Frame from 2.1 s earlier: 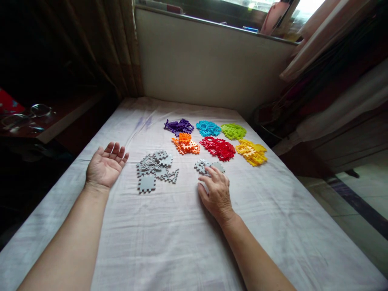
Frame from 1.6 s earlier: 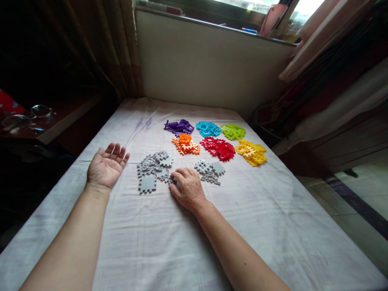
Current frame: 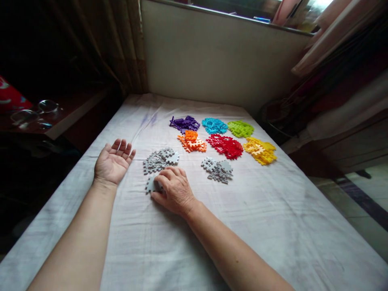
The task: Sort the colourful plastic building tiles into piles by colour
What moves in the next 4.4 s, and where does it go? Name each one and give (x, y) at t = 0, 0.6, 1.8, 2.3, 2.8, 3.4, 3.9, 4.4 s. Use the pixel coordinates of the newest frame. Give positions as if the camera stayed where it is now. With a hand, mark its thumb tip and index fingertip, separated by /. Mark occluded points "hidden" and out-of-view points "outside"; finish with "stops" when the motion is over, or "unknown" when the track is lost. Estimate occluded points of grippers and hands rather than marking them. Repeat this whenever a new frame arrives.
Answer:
solid grey square tile: (153, 185) (204, 168) hidden (201, 172) stops
light grey tile: (173, 158) (173, 158) (180, 162) (225, 171) (224, 170) (226, 167) hidden hidden
small solid grey tile: hidden hidden (172, 166) (172, 166) (172, 166) (173, 166) (210, 164) (210, 164)
right hand: (152, 193)/(154, 183) (202, 173)/(205, 168) (180, 170)/(182, 159) (220, 180)/(221, 170) (215, 182)/(215, 173) (173, 176)/(173, 166) (209, 167)/(210, 162) (193, 170)/(193, 164)

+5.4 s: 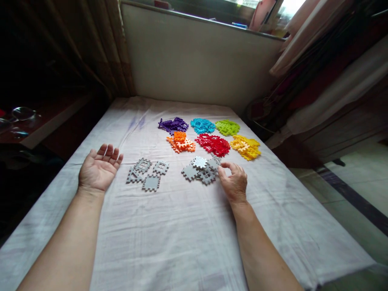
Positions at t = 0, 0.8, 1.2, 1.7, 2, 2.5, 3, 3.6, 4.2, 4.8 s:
solid grey square tile: (151, 184) (151, 184) (162, 178) (212, 170) (211, 171) (212, 174) stops
grey window tile: (161, 168) (161, 168) (161, 168) (161, 168) (161, 168) (160, 169) (212, 164) stops
grey square frame tile: (143, 166) (143, 166) (143, 166) (143, 166) (143, 166) (143, 166) (143, 166) (143, 166) (161, 164) (190, 172)
right hand: (220, 166)/(218, 166) (154, 192)/(154, 183) (170, 178)/(167, 177) (221, 166)/(217, 165) (216, 166)/(213, 164) (159, 176)/(162, 168) (210, 165)/(212, 161) (161, 172)/(160, 165) (164, 173)/(165, 167) (191, 174)/(190, 169)

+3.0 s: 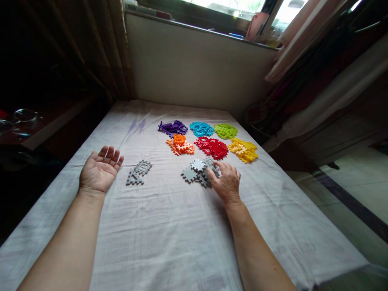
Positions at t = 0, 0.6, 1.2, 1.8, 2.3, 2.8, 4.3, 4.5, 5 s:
grey square frame tile: (143, 167) (143, 167) (161, 166) (190, 174) stops
grey triangular tile: (134, 179) (134, 179) (134, 179) (134, 179) (132, 178) (204, 173) hidden hidden hidden
left hand: (97, 151)/(103, 148) (96, 151)/(104, 149) (96, 150)/(104, 149) (96, 151)/(105, 149) (96, 151)/(104, 149) (97, 151)/(105, 149) (119, 184)/(124, 182) (119, 184)/(123, 182) (118, 169)/(119, 168)
right hand: (209, 168)/(211, 163) (161, 174)/(160, 167) (165, 175)/(165, 169) (190, 176)/(190, 171) (135, 183)/(137, 180) (202, 171)/(203, 170) (226, 171)/(221, 173) (226, 172)/(220, 173) (256, 143)/(255, 141)

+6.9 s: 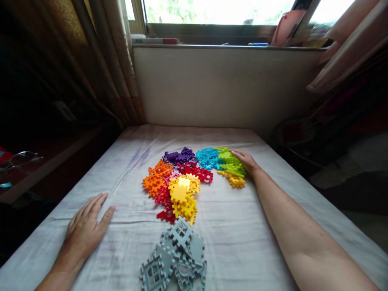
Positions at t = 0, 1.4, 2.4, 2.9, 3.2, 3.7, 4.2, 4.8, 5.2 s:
pile of lime green tiles: (232, 162) hidden (199, 197) (196, 183) (182, 176) stops
pile of light blue tiles: (209, 158) (155, 191) (142, 184) (153, 174) (160, 174) hidden hidden hidden hidden
bunch of mixed colour tiles: hidden (168, 221) (164, 198) (170, 201) (162, 204) (153, 249) (156, 237) (157, 209) (155, 222)
yellow window tile: hidden hidden hidden hidden hidden hidden hidden (206, 213) (184, 229)
left hand: (109, 208)/(106, 194) (115, 205)/(113, 193) (158, 217)/(159, 189) (139, 178)/(134, 171) (163, 183)/(159, 172) outside/(133, 223) outside/(144, 246) (120, 223)/(118, 200) outside/(126, 230)
right hand: (229, 149)/(228, 152) (157, 194)/(152, 192) (161, 215)/(166, 185) (208, 184)/(213, 179) (167, 181)/(176, 171) (174, 229)/(175, 208) (170, 285)/(171, 231) (186, 213)/(202, 184) (182, 236)/(189, 207)

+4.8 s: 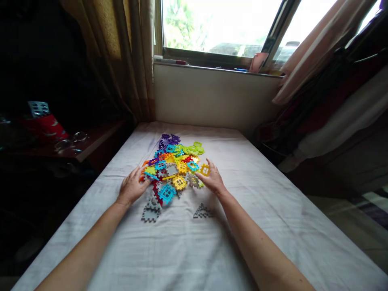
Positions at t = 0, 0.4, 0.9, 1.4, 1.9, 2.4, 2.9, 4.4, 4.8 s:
yellow window tile: (206, 170) (193, 175) (198, 180) (198, 180) (200, 176) (227, 172) (227, 165) stops
small yellow frame tile: hidden hidden hidden (181, 187) (181, 187) (181, 187) (181, 187) (185, 199) (202, 170)
left hand: (150, 178)/(146, 167) (159, 212)/(156, 181) (164, 202)/(156, 179) (118, 166)/(129, 163) (108, 170)/(120, 165) (111, 169)/(121, 164) stops
right hand: (193, 172)/(202, 157) (192, 182)/(194, 169) (188, 200)/(183, 189) (206, 173)/(205, 171) (201, 183)/(202, 177) (224, 175)/(226, 172) (181, 194)/(182, 183) (190, 194)/(186, 196) (208, 171)/(207, 171)

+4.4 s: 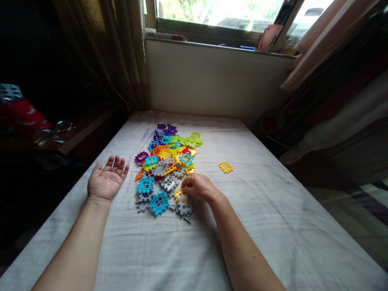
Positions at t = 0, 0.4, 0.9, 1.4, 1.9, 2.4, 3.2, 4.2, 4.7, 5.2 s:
small yellow frame tile: (179, 194) (199, 164) (225, 167) (226, 168) (226, 168) (226, 168) (226, 168) hidden hidden hidden
yellow tile: (171, 170) (171, 170) (171, 170) (170, 171) (201, 160) (226, 164) stops
yellow round-hole tile: hidden (190, 171) (190, 171) (190, 171) (190, 171) (190, 171) (191, 171) (236, 170) (235, 170) (230, 167)
right hand: (185, 189)/(181, 191) (205, 165)/(204, 165) (228, 163)/(227, 162) (175, 180)/(170, 172) (206, 162)/(205, 164) (230, 166)/(230, 165) (194, 175)/(194, 167) (245, 170)/(241, 170) (235, 172)/(235, 168) (224, 166)/(227, 165)

